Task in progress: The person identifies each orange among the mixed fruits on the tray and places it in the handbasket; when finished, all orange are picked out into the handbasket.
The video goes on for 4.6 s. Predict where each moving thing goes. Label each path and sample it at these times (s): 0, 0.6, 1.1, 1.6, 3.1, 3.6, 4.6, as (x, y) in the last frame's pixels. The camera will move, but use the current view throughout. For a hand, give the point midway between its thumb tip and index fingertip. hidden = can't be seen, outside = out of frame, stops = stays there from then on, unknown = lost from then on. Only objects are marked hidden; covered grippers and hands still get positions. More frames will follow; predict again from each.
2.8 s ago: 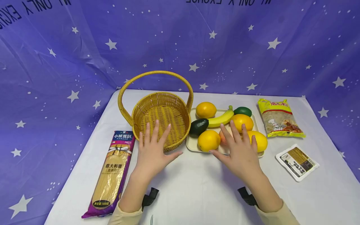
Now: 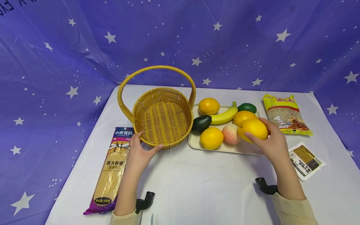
yellow-orange orange: (253, 131) (215, 124) (185, 125) (166, 127) (165, 135) (170, 134) (170, 134)
right hand: (253, 125) (213, 120) (181, 122) (161, 126) (162, 131) (191, 114) (255, 108)

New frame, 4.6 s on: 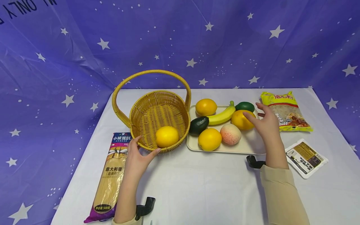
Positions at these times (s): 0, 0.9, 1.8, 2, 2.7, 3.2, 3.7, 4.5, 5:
deep orange orange: (243, 120) (242, 120) (245, 117) (244, 113) (218, 111) (191, 116) (169, 115) (162, 116) (162, 119)
right hand: (251, 107) (244, 114) (247, 110) (247, 107) (220, 106) (190, 111) (166, 110) (160, 113) (160, 116)

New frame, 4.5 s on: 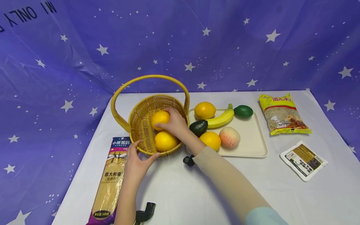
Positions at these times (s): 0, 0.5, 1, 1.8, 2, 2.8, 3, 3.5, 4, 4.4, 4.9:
yellow-orange orange: (210, 142) (210, 142) (210, 142) (210, 142) (210, 142) (208, 145) (206, 144) (206, 144) (207, 143) (206, 140) (191, 135)
right hand: (158, 117) (159, 119) (159, 120) (191, 128) (202, 130) (205, 140) (203, 141) (203, 142) (204, 141) (203, 137) (188, 131)

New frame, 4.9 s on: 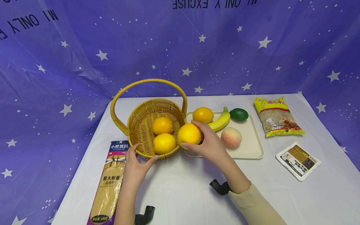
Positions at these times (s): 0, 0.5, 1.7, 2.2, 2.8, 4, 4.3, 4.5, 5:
yellow-orange orange: (190, 136) (164, 137) (144, 143) stops
right hand: (186, 132) (160, 135) (138, 142) (139, 141) (153, 132) (204, 111) (202, 111) (201, 113) (201, 115)

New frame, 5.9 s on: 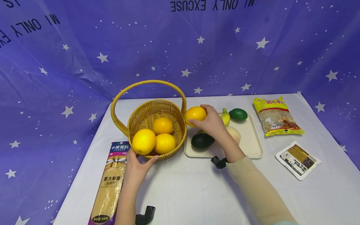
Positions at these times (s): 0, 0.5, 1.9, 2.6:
deep orange orange: (196, 116) (184, 121) (172, 124) (171, 128)
right hand: (194, 112) (182, 117) (170, 121) (169, 124)

